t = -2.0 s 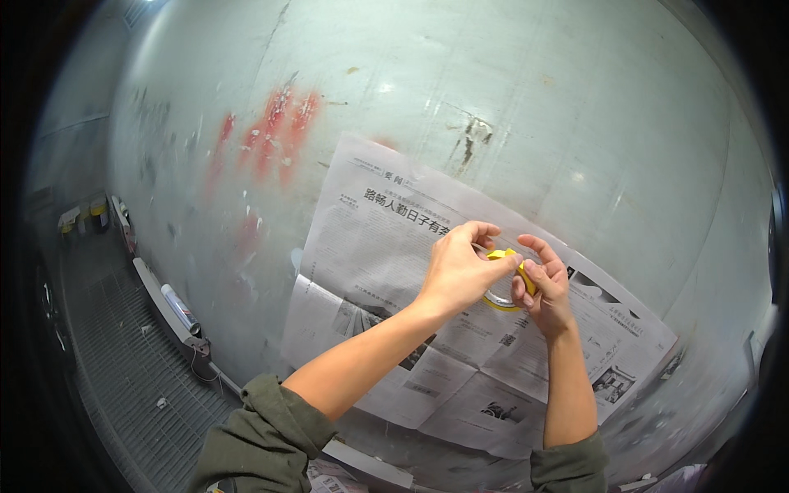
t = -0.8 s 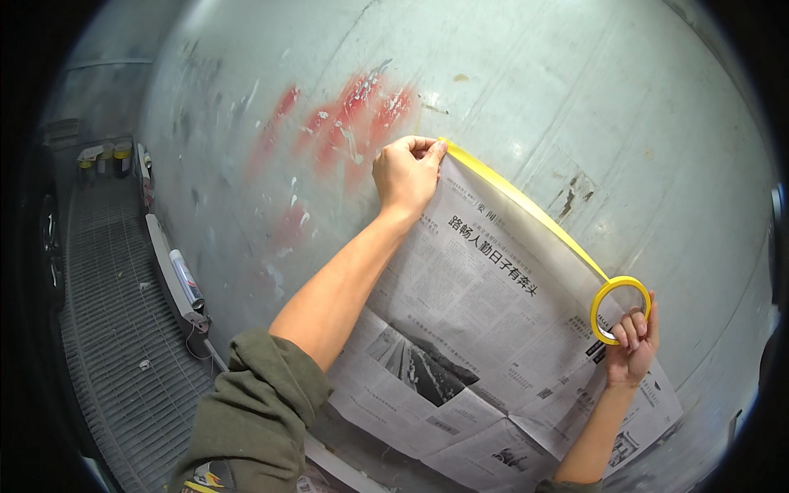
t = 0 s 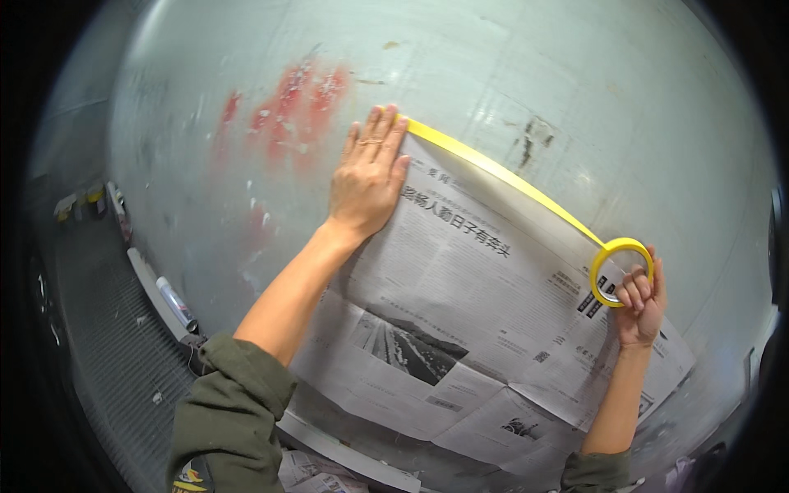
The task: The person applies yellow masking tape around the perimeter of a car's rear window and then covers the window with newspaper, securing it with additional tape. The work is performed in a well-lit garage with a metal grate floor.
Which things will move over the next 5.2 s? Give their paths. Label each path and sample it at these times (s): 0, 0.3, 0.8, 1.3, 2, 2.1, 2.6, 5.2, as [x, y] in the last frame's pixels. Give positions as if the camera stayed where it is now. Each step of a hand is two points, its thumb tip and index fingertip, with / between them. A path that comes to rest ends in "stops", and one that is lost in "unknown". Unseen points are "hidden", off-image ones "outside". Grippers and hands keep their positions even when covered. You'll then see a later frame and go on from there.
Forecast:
newspaper sheet: [475, 318] [474, 313] [477, 322] [469, 333] [477, 330] [479, 328] [481, 331] [531, 458]
yellow masking tape roll: [621, 272] [638, 308] [647, 311] [695, 334] [694, 364] [697, 364] [694, 359] outside
left hand: [406, 156]/[405, 119] [422, 168]/[419, 125] [549, 322]/[579, 275] [603, 362]/[636, 327] [640, 384]/[666, 357] [643, 386]/[669, 362] [645, 388]/[671, 363] [579, 478]/[579, 482]
right hand: [658, 264]/[648, 245] [668, 290]/[664, 284] [672, 286]/[663, 287] [676, 348]/[692, 320] [691, 358]/[685, 361] [693, 354]/[686, 363] [688, 349]/[686, 358] outside

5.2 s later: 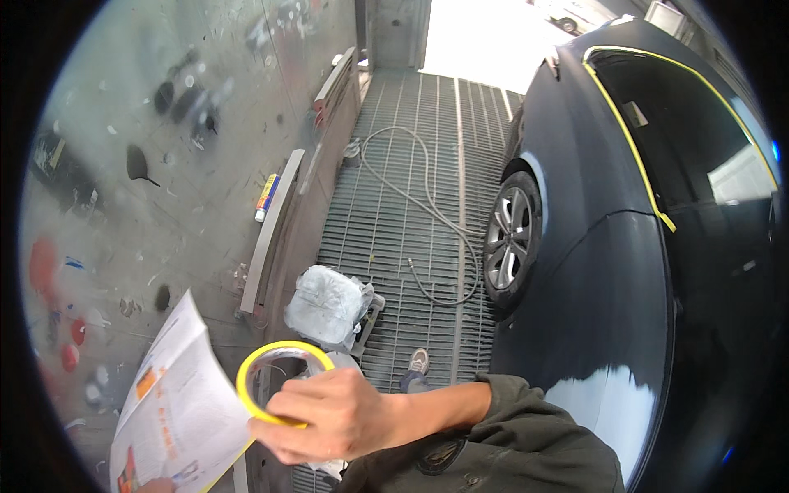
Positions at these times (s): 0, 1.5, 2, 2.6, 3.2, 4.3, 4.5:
newspaper sheet: [176, 407] [373, 103] [415, 68] [417, 76] [401, 50] [527, 22] [589, 18]
yellow masking tape roll: [284, 385] [490, 170] [493, 146] [452, 193] [394, 159] [572, 33] [652, 54]
left hand: outside/[164, 488] [338, 67]/[330, 81] [356, 18]/[359, 28] [347, 20]/[347, 27] [331, 22]/[337, 25] [432, 84]/[438, 82] [494, 55]/[503, 56]
right hand: [273, 428]/[258, 422] [500, 159]/[494, 159] [498, 134]/[492, 137] [447, 185]/[432, 190] [420, 147]/[397, 145] [571, 10]/[570, 12] [656, 28]/[654, 28]

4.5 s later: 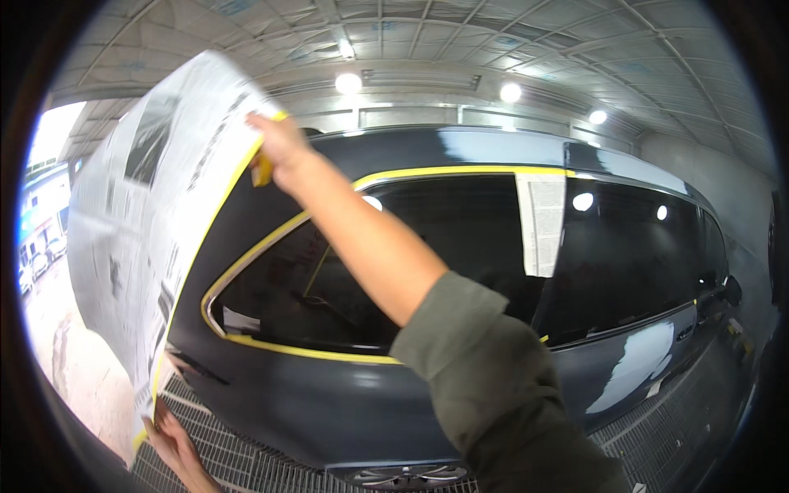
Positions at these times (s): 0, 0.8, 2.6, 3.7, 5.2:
newspaper sheet: [154, 222] [398, 154] [108, 297] [394, 134] [431, 164]
yellow masking tape roll: [261, 169] [571, 235] [157, 175] [596, 203] [594, 246]
left hand: [140, 414]/[146, 400] [240, 225]/[254, 222] unknown
right hand: [244, 117]/[239, 124] [564, 195]/[563, 207] [135, 149]/[136, 157] [593, 166]/[592, 176] [571, 227]/[572, 240]

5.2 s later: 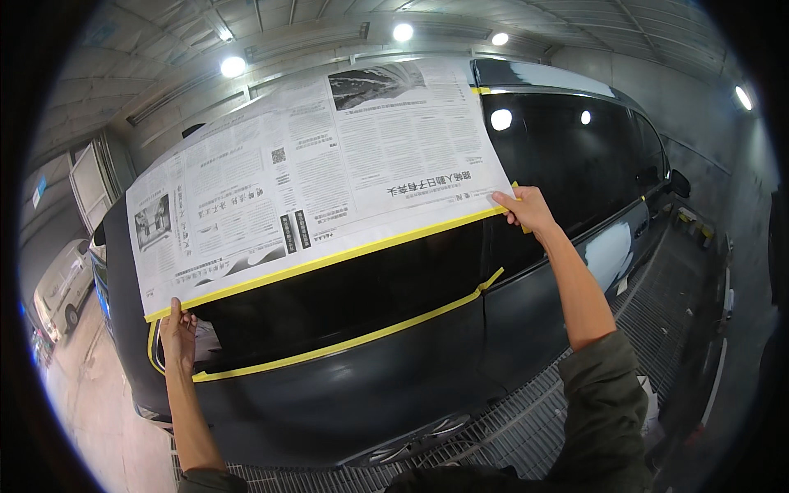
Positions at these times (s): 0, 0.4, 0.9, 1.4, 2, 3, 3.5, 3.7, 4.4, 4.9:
newspaper sheet: [314, 179] [304, 174] [289, 169] [275, 171] [279, 170] [293, 172] [277, 183] [276, 186] [272, 193] [276, 198]
yellow masking tape roll: [521, 210] [519, 215] [520, 228] [525, 230] [520, 234] [523, 202] [528, 228] [534, 225] [538, 220] [545, 221]
left hand: [171, 298]/[178, 309] [166, 309]/[171, 314] [158, 318]/[163, 326] [176, 315]/[179, 322] [176, 328]/[179, 330] [173, 338]/[174, 339] [176, 333]/[178, 342] [178, 329]/[181, 340] [181, 330]/[181, 342] [168, 334]/[167, 340]
right hand: [492, 195]/[496, 206] [494, 206]/[498, 217] [496, 214]/[500, 226] [508, 210]/[510, 219] [505, 216]/[508, 223] [494, 205]/[498, 213] [507, 214]/[509, 220] [514, 212]/[513, 217] [519, 206]/[519, 212] [524, 206]/[526, 212]

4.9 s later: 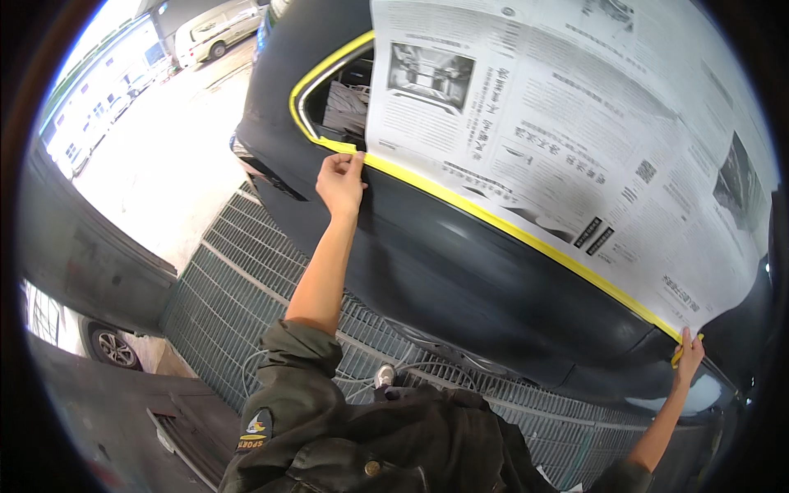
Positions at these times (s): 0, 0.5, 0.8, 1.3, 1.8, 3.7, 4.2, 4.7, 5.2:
newspaper sheet: [579, 136] [581, 149] [579, 145] [593, 147] [610, 156] [658, 196] [632, 201] [647, 197] [637, 206]
yellow masking tape roll: [682, 354] [680, 351] [680, 352] [680, 347] [686, 342] [701, 330] [689, 339] [688, 356] [682, 347]
left hand: [360, 155]/[352, 159] [453, 236]/[451, 201] [511, 281]/[530, 253] [545, 306]/[571, 282] [584, 327]/[610, 306] [624, 320]/[648, 311] [629, 324]/[646, 315] [625, 321]/[643, 314] [613, 327]/[633, 313]
right hand: [686, 329]/[682, 332] [685, 327]/[680, 327] [684, 326]/[679, 327] [680, 323]/[675, 326] [676, 321]/[670, 327] [678, 315]/[681, 324] [671, 322]/[676, 323] [672, 329]/[676, 340] [659, 322]/[667, 332]

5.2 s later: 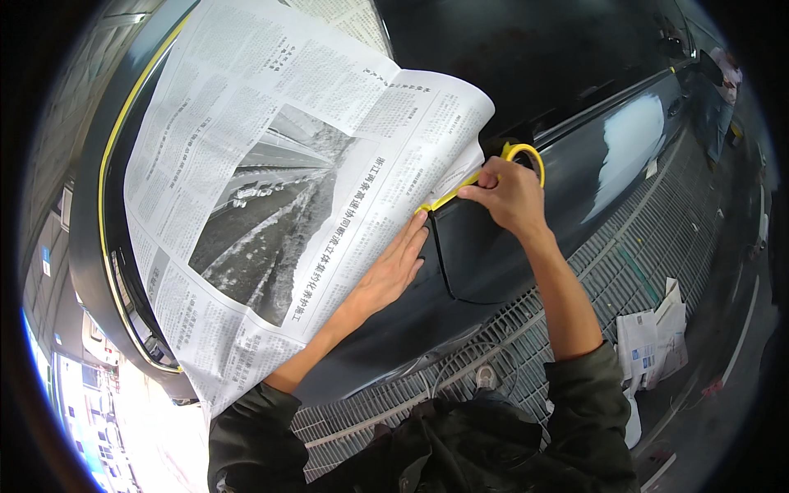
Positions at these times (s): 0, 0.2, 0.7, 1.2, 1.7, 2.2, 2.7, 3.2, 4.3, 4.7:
newspaper sheet: [290, 191] [294, 196] [292, 212] [280, 249] [276, 295] [275, 312] [280, 297] [274, 275] [158, 224] [171, 190]
yellow masking tape roll: [523, 168] [536, 169] [532, 56] outside outside outside outside outside hidden outside
left hand: [417, 263]/[418, 230] [402, 280]/[399, 246] [337, 316]/[328, 292] [286, 340]/[274, 320] [239, 368]/[230, 355] [195, 368]/[190, 359] [229, 351]/[216, 342] [233, 357]/[221, 347] [125, 334]/[118, 313] [99, 306]/[90, 295]
right hand: [460, 194]/[486, 185] [477, 184]/[500, 181] [467, 66]/[478, 68] [279, 40]/outside [325, 26]/outside [348, 4]/outside [334, 22]/outside [296, 45]/[315, 16] unknown

